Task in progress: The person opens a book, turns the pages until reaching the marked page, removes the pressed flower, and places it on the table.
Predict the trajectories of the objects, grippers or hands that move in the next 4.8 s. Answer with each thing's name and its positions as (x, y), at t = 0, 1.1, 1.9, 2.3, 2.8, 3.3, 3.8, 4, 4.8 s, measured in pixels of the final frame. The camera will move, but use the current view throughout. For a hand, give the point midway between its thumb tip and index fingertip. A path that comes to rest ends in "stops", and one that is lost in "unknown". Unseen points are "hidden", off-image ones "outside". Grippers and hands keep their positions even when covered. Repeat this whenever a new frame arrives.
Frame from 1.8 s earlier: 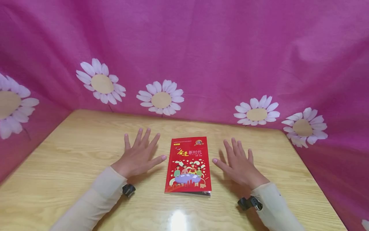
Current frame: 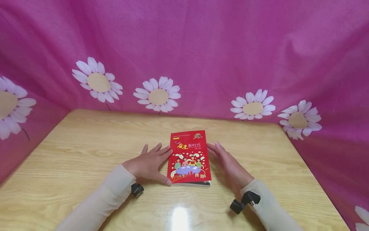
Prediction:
red-covered paperback book: (189, 157) (188, 155) (188, 152) (181, 151) (176, 153) stops
right hand: (212, 143) (205, 143) (179, 156) (167, 163) (158, 169) (164, 166) (185, 157) (191, 152) (199, 153)

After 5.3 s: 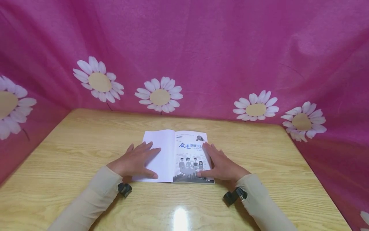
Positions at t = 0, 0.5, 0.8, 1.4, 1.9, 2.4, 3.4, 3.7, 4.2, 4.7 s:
right hand: (201, 156) (202, 154) (202, 152) (206, 141) (207, 139) (191, 151) (170, 167) (166, 171) (165, 175) unknown

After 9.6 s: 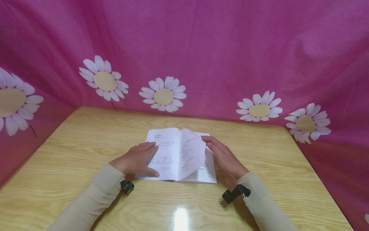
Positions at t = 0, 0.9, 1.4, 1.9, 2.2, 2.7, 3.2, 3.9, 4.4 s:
right hand: (205, 139) (186, 158) (179, 164) (174, 171) (173, 175) unknown

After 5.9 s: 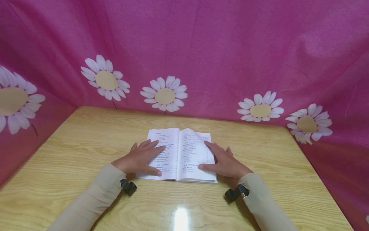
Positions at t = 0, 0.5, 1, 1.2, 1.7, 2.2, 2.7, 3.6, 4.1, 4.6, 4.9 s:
right hand: (203, 151) (203, 147) (207, 139) (205, 141) (193, 152) (180, 161) (175, 169) (170, 174) (169, 176) (170, 173) (179, 161)

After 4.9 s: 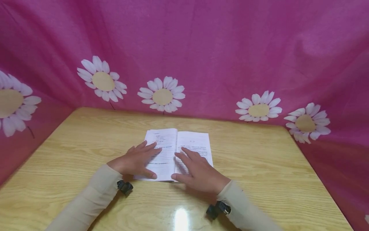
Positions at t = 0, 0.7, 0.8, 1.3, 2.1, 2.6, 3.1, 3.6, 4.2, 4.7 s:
right hand: (177, 162) (199, 154) (199, 154) (199, 153) (198, 152) (196, 149) (198, 145) (200, 139) (184, 155) (178, 160)

